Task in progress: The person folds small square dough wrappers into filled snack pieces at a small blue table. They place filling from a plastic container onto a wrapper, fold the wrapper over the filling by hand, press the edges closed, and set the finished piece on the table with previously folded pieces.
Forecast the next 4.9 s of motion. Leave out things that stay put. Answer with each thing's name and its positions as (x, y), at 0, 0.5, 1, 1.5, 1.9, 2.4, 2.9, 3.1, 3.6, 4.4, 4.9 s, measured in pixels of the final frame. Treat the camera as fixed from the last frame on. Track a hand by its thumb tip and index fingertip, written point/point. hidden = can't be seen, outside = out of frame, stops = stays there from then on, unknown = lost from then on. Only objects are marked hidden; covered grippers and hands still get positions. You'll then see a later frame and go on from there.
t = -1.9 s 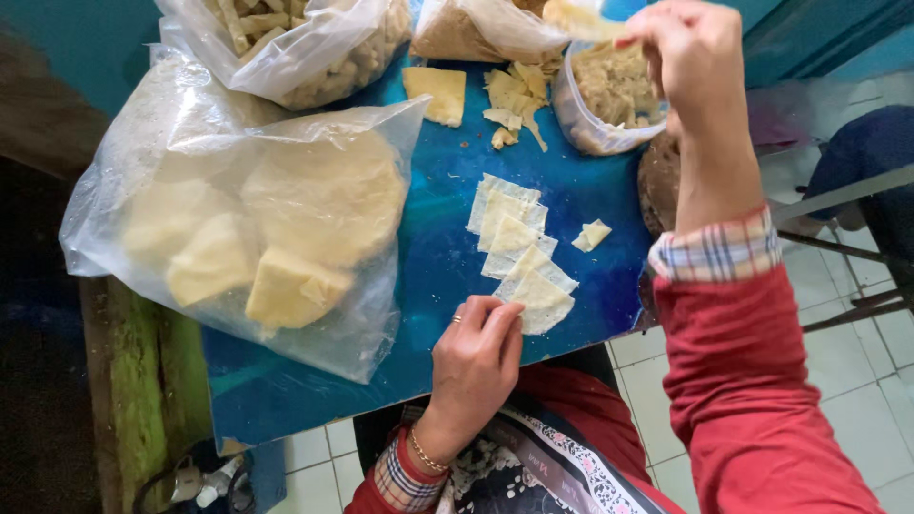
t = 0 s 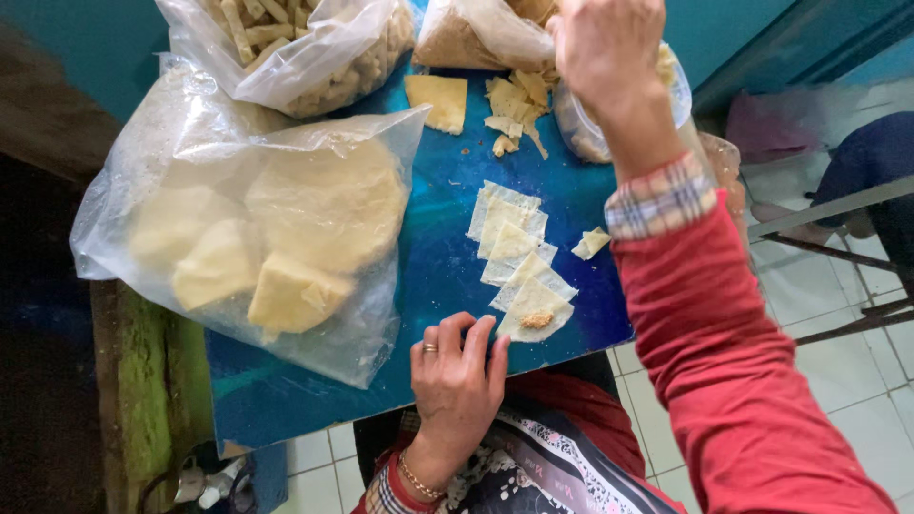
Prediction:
square dough wrapper: (537, 313) (536, 311) (536, 310) (534, 308) (531, 309) (525, 300) stops
left hand: (504, 338)/(491, 318) (510, 332)/(501, 329) (522, 340)/(516, 324) (532, 343)/(526, 323) (519, 338)/(530, 323) (526, 318)/(521, 320) (525, 316)/(524, 313) (523, 308)/(520, 309) (519, 305)/(517, 306) (524, 298)/(518, 299) (521, 312)/(519, 295)
right hand: (553, 13)/(563, 11) (561, 318)/(569, 307) (562, 315)/(575, 302) (555, 330)/(555, 314) (543, 342)/(546, 315) (539, 313)/(543, 304) (537, 306)/(540, 301) (544, 303)/(545, 299) (537, 306)/(538, 297) (542, 304)/(541, 292) (554, 316)/(536, 289)

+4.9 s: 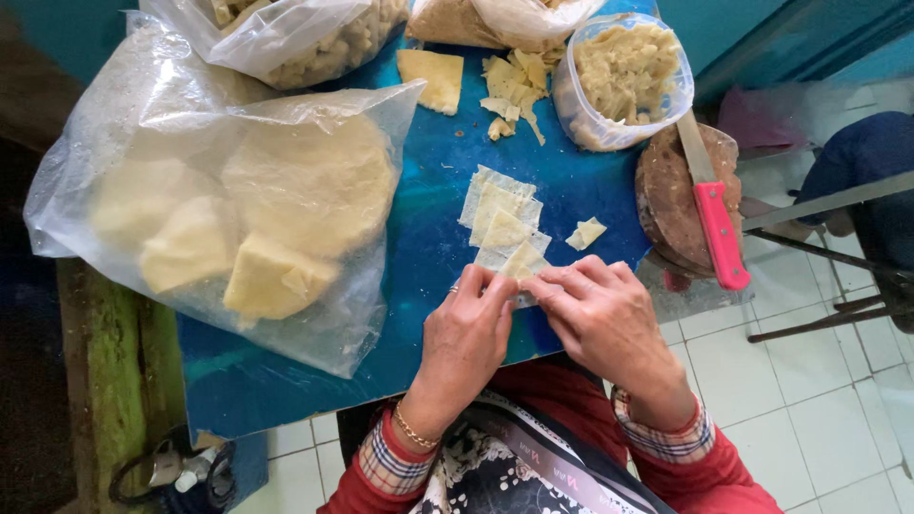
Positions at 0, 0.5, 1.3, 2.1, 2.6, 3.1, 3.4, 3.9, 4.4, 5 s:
square dough wrapper: (520, 287) (522, 276) (584, 231) hidden hidden hidden hidden hidden hidden hidden
small yellow dough piece: (586, 234) (586, 234) hidden (588, 234) (548, 311) (540, 319) (527, 297) stops
left hand: (511, 303)/(510, 286) (508, 310)/(508, 274) (508, 326)/(509, 307) (514, 327)/(512, 309) (544, 325)/(538, 300) (528, 316)/(521, 315) (510, 290)/(503, 290) (503, 304)/(513, 296) (506, 303)/(520, 285) (503, 305)/(511, 288)
right hand: (544, 308)/(527, 280) (531, 287)/(529, 251) (535, 217)/(533, 202) (592, 244)/(598, 228) (561, 308)/(567, 294) (550, 314)/(552, 298) (538, 293)/(549, 281) (596, 238)/(591, 224) (641, 120)/(623, 118) (581, 247)/(539, 227)

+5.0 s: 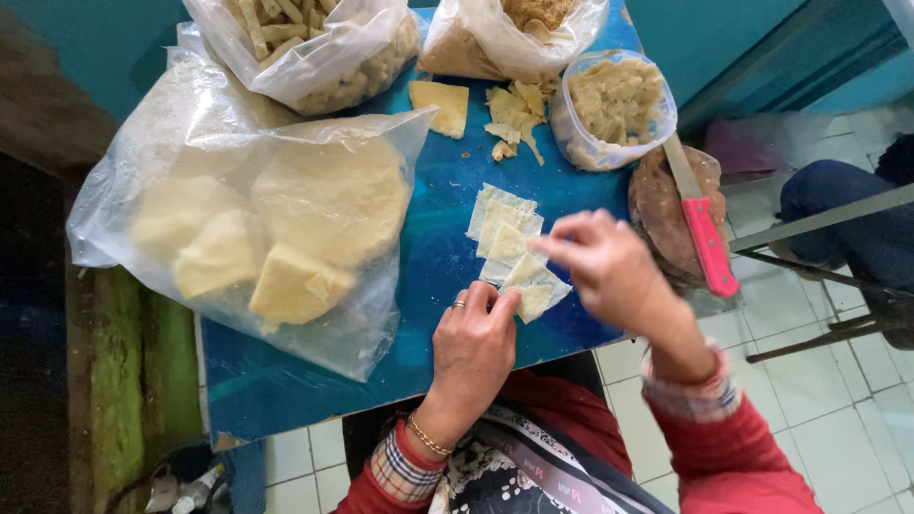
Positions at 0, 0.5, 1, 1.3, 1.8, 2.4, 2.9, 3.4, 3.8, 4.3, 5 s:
small pale plastic spoon: hidden (548, 33) (562, 15) (561, 85) (552, 286) (578, 223) (578, 195) (578, 173) (550, 292) (549, 287) (534, 21)
left hand: (507, 314)/(515, 296) (513, 316)/(519, 301) (514, 315)/(520, 297) (498, 307)/(507, 290) (508, 316)/(527, 291) (496, 310)/(491, 295) (509, 312)/(497, 306) (496, 308)/(493, 297) (500, 316)/(510, 294) (492, 311)/(496, 292) (503, 309)/(495, 308)
right hand: (580, 258)/(540, 239) (580, 38)/(589, 20) (607, 5)/(594, 14) (622, 90)/(607, 94) (592, 295)/(583, 284) (630, 228)/(615, 221) outside (631, 161)/(620, 167) (595, 306)/(586, 300) (597, 296)/(581, 288) (573, 193)/(574, 194)

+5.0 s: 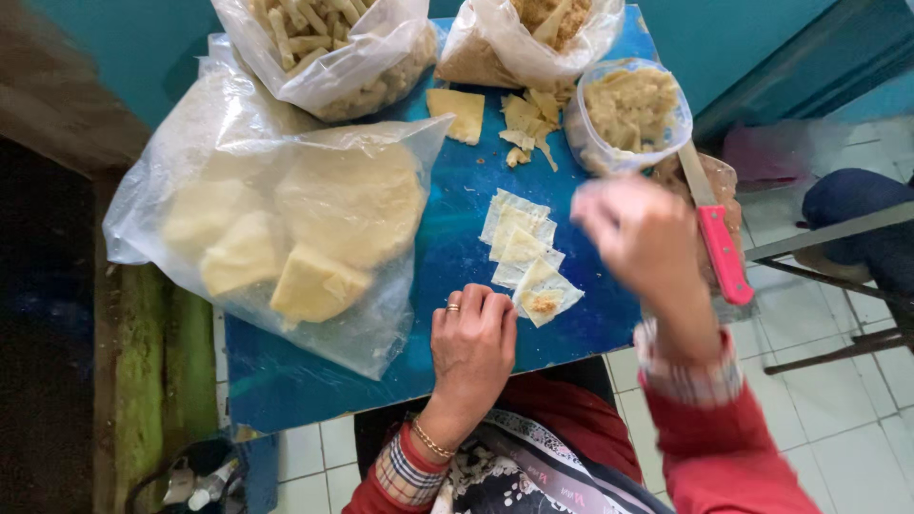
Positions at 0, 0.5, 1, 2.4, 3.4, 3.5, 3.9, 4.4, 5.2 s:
thin square dough wrapper: (546, 293) (541, 295) (539, 286) (535, 312) (536, 310) (536, 306) (532, 315) (528, 312) hidden
left hand: (514, 312)/(506, 311) (522, 315)/(520, 300) (518, 310)/(525, 304) (534, 341)/(533, 333) (524, 327)/(522, 322) (523, 326)/(523, 317) (518, 321)/(524, 308) (525, 317)/(522, 311) (526, 314)/(517, 310)
right hand: (585, 199)/(586, 200) (551, 310)/(558, 297) (538, 315)/(540, 299) (537, 332)/(542, 325) (545, 338)/(541, 317) (545, 335)/(540, 311) (534, 336)/(535, 298) (540, 321)/(540, 305) unknown

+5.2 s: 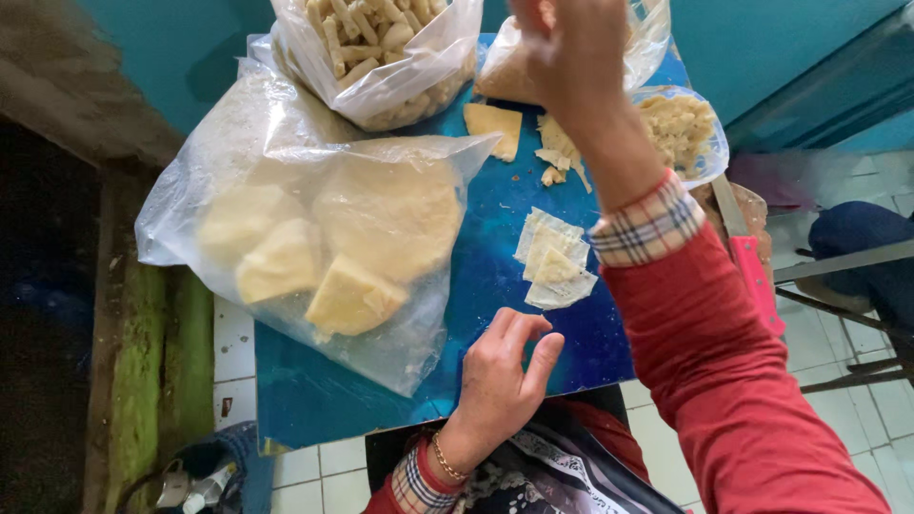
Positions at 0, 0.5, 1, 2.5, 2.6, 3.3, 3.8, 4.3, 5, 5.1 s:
bunch of torn dough scraps: (557, 143) (555, 139) (584, 123) (559, 135) (560, 135) (568, 136) stops
thin pale dough scrap: hidden hidden hidden (516, 294) (523, 291) (529, 297) (574, 287) (566, 288) (559, 280) (559, 280)
left hand: (557, 336)/(546, 330) (559, 333)/(545, 331) (524, 287)/(532, 280) (503, 290)/(500, 283) (504, 289)/(501, 282) (515, 288)/(499, 278) (555, 303)/(558, 272) (530, 293)/(538, 285) (528, 327)/(547, 300) (531, 328)/(550, 301)

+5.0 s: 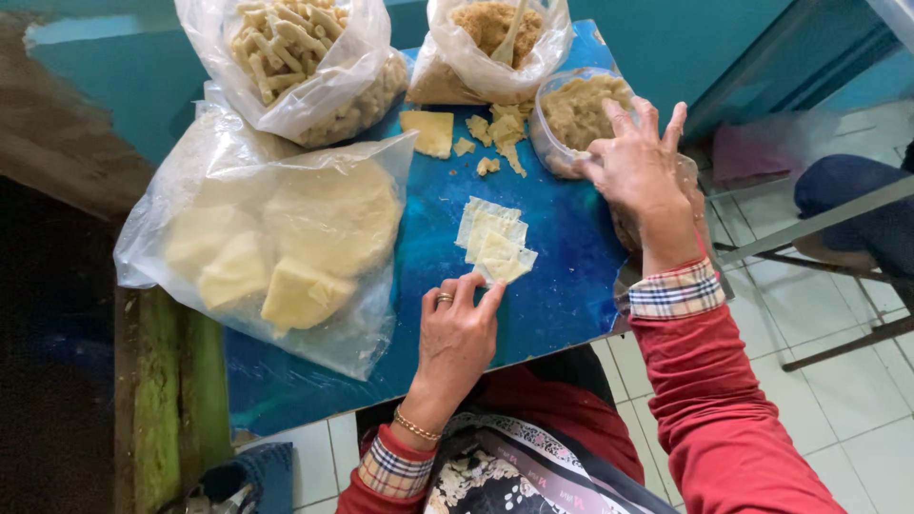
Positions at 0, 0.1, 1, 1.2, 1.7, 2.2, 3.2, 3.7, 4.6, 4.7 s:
small pale plastic spoon: (508, 40) (508, 40) (508, 40) (508, 40) (508, 40) hidden hidden hidden (525, 236) (518, 249)
left hand: (488, 309)/(501, 281) (491, 310)/(504, 281) (495, 310)/(505, 280) (496, 309)/(504, 281) (497, 310)/(505, 281) (502, 314)/(508, 283) (504, 307)/(507, 284) (502, 301)/(506, 282) (492, 284)/(496, 280) (488, 277)/(493, 275)
right hand: (581, 171)/(590, 154) (585, 168)/(586, 158) (540, 248)/(508, 225) (533, 260)/(501, 235) (571, 172)/(590, 152) (530, 16)/(534, 13) (523, 56)/(524, 51) (507, 44)/(518, 57) (549, 234)/(549, 231) (541, 247)/(544, 245)

